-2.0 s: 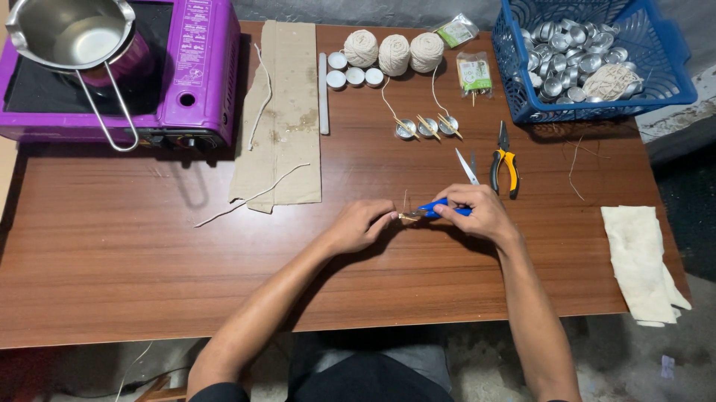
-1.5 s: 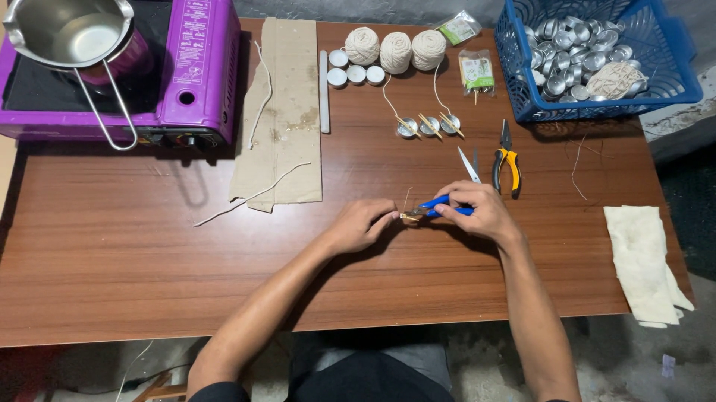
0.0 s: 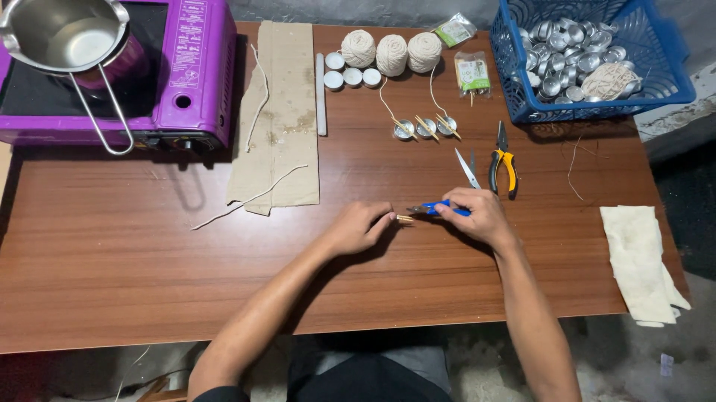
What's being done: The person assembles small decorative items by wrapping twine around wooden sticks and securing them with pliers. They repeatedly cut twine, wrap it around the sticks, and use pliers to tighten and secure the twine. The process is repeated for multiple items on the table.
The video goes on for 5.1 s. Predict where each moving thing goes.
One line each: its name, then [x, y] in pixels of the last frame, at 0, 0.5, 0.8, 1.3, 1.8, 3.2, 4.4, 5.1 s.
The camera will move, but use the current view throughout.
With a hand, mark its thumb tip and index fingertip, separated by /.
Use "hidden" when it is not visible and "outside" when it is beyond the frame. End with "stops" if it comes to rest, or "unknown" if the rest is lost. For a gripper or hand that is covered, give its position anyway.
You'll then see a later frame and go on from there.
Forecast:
blue-handled wire cutters: [434, 209] [436, 193] [432, 192] [440, 191] stops
small bound wooden sticks: [402, 218] [403, 214] [403, 216] [402, 215] [401, 217] [399, 206] stops
ball of cream twine: [424, 53] [424, 53] [424, 53] [424, 53] [423, 51] [459, 55] [459, 55] [455, 63]
right hand: [437, 207]/[462, 217] [435, 202]/[456, 203] [428, 206]/[447, 201] [449, 148]/[453, 138] [419, 81]/[418, 45] [424, 64]/[420, 50] [541, 157]/[543, 151] [464, 83]/[465, 55]

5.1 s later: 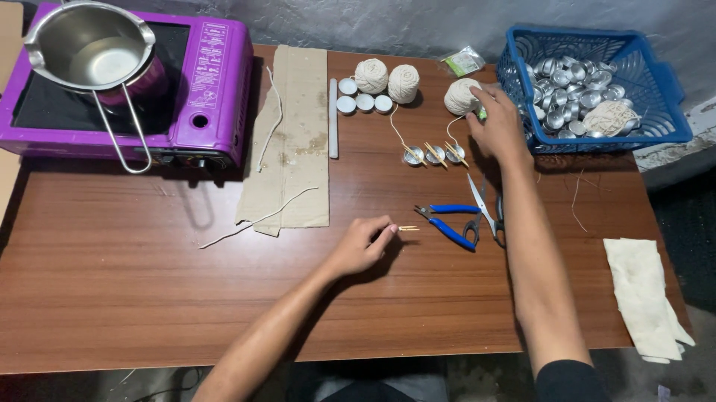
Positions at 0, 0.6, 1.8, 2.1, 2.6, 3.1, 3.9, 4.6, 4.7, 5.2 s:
blue-handled wire cutters: [444, 219] [444, 219] [444, 219] [444, 219] [444, 219] [450, 227] [515, 216] stops
yellow and black needle-nose pliers: [513, 190] [513, 190] [513, 190] [513, 190] [513, 190] [513, 190] [513, 194] [444, 215] [455, 211] [495, 198]
small bound wooden sticks: [406, 228] [401, 219] [396, 225] [398, 227] [398, 230] [396, 224] [399, 223] [387, 210] [388, 211] [394, 218]
ball of cream twine: [462, 96] [433, 81] [440, 89] stops
black-handled scissors: [482, 209] [482, 209] [482, 209] [482, 209] [482, 209] [482, 209] [482, 209] [482, 209] [516, 238] [556, 240]
left hand: [395, 228]/[389, 241] [389, 219]/[389, 231] [394, 222]/[391, 239] [396, 226]/[393, 240] [395, 228]/[390, 239] [384, 222]/[380, 240] [387, 223]/[388, 241] [375, 211]/[381, 228] [376, 211]/[383, 229] [381, 218]/[384, 235]
right hand: [468, 115]/[470, 89] [436, 98]/[436, 79] [402, 229]/[397, 224] [399, 234]/[396, 229] [400, 234]/[396, 230] [450, 227]/[466, 211] [502, 210]/[521, 207] [439, 228]/[456, 227] [450, 223]/[467, 222] [482, 206]/[511, 213]

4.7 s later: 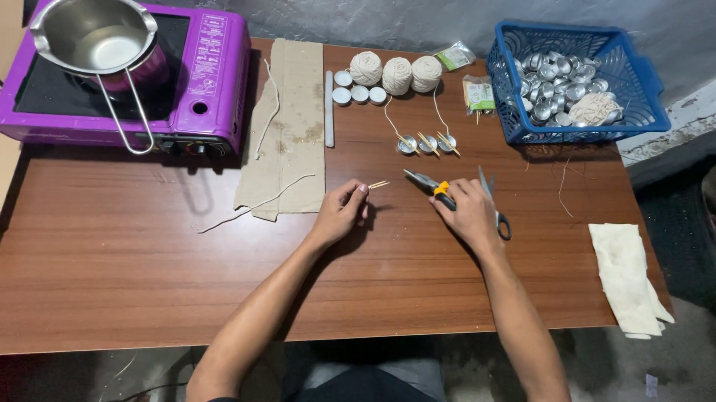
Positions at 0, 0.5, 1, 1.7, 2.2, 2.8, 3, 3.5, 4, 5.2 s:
yellow and black needle-nose pliers: [440, 190] [476, 176] [435, 195] [427, 202] [427, 204] stops
small bound wooden sticks: [376, 185] [381, 193] [385, 200] [390, 207] stops
black-handled scissors: [490, 200] [528, 205] [522, 191] stops
left hand: [364, 186]/[370, 203] [369, 193]/[372, 210] [374, 200]/[378, 214] [381, 206]/[384, 214] stops
right hand: [435, 201]/[451, 200] [464, 183]/[492, 190] [423, 209]/[445, 205] [418, 214]/[442, 212] [419, 214]/[441, 214] [419, 215]/[441, 215] [419, 215]/[441, 218] [420, 215]/[440, 219] [419, 216]/[443, 217] [424, 214]/[446, 219]

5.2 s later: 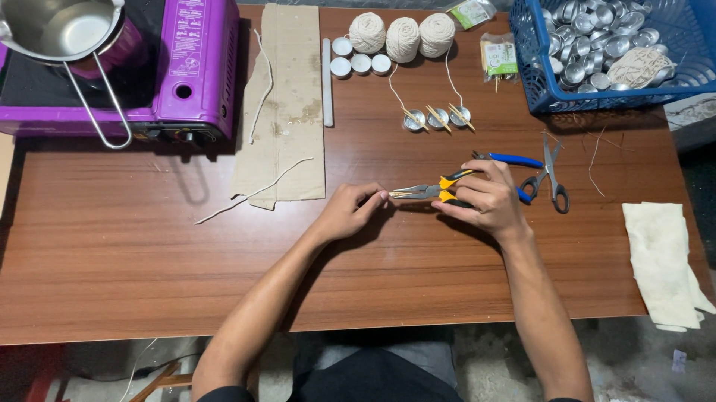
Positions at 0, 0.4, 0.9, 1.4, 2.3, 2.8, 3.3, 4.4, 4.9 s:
yellow and black needle-nose pliers: [444, 190] [446, 189] [444, 191] [444, 191] [446, 203] stops
right hand: [436, 199]/[461, 203] [437, 199]/[463, 202] [435, 199]/[461, 203] [434, 201]/[459, 206] [433, 216]/[457, 210] [433, 216]/[458, 212] [435, 216]/[457, 217] stops

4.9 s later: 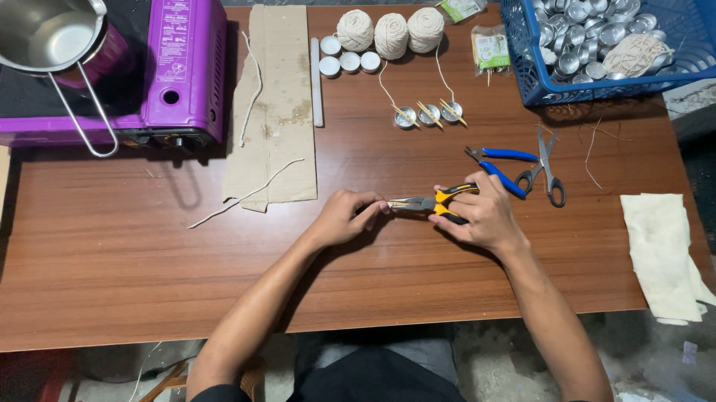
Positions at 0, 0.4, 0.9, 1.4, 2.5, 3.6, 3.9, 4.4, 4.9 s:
yellow and black needle-nose pliers: [440, 203] [441, 205] [443, 204] [442, 204] [464, 170] [419, 189] [422, 190] [423, 198] [418, 218]
left hand: [386, 203]/[384, 214] [387, 203]/[385, 217] [385, 204]/[385, 218] [384, 204]/[385, 216] [384, 203]/[393, 207] stops
right hand: [430, 215]/[456, 218] [430, 215]/[457, 219] [434, 214]/[462, 217] [436, 216]/[463, 219] [443, 188]/[456, 213] [401, 209]/[403, 202] [403, 209]/[404, 200] [400, 206]/[403, 207] [403, 209]/[401, 207]

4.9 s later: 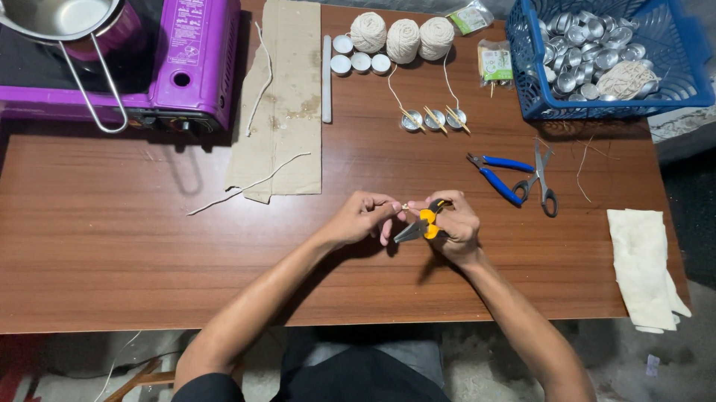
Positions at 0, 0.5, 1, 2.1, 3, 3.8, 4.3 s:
yellow and black needle-nose pliers: [428, 223] [457, 177] [444, 181] stops
small bound wooden sticks: [405, 207] [404, 192] [410, 198] [410, 210] stops
left hand: [397, 207]/[404, 216] [392, 198]/[400, 199] [399, 203]/[407, 203] [405, 219]/[402, 222] [402, 213]/[403, 208] [406, 215]/[399, 212] [407, 218]/[401, 217]
right hand: [413, 214]/[411, 212] [452, 188]/[465, 203] [437, 192]/[452, 193] [413, 206]/[408, 203] [414, 210]/[412, 209] stops

